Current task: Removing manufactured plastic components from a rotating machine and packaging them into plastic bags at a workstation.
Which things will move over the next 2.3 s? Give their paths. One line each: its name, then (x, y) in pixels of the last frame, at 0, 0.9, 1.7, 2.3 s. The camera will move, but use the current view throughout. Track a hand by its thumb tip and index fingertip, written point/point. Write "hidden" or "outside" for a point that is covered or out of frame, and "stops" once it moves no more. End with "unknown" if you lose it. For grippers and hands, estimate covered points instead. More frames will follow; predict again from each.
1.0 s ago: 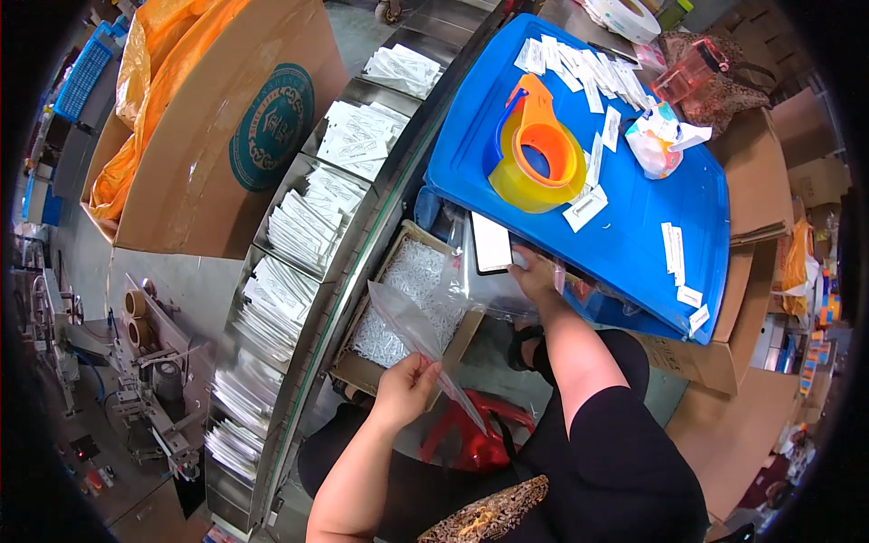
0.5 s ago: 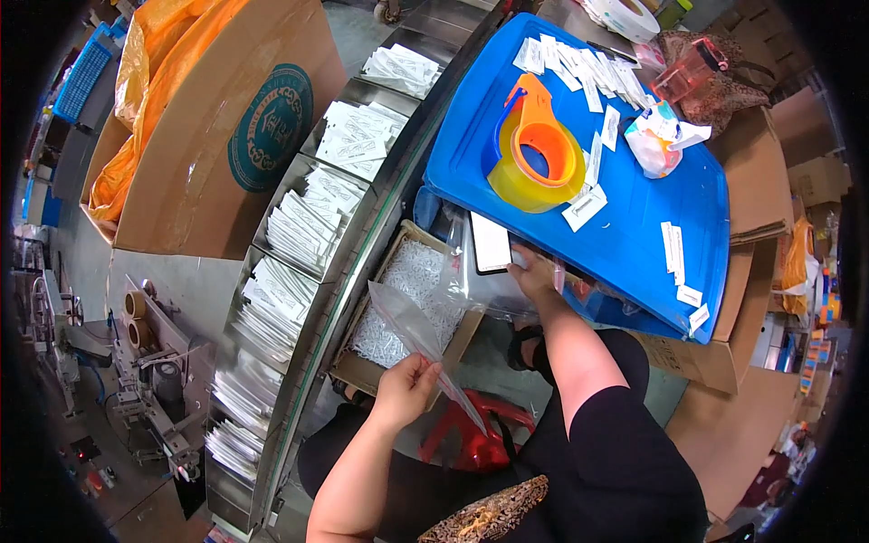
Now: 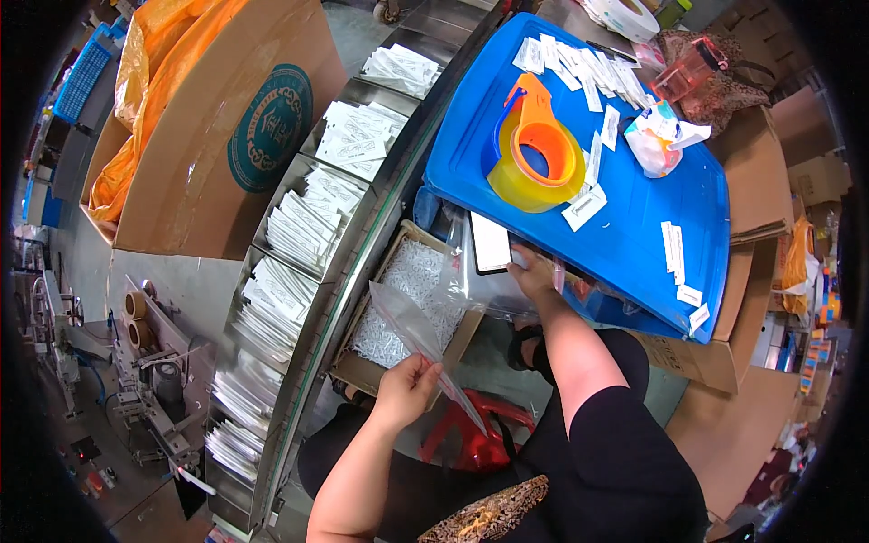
right hand: (510, 266)/(515, 246) (509, 253)/(515, 244) (509, 245)/(521, 237) (508, 246)/(520, 240)

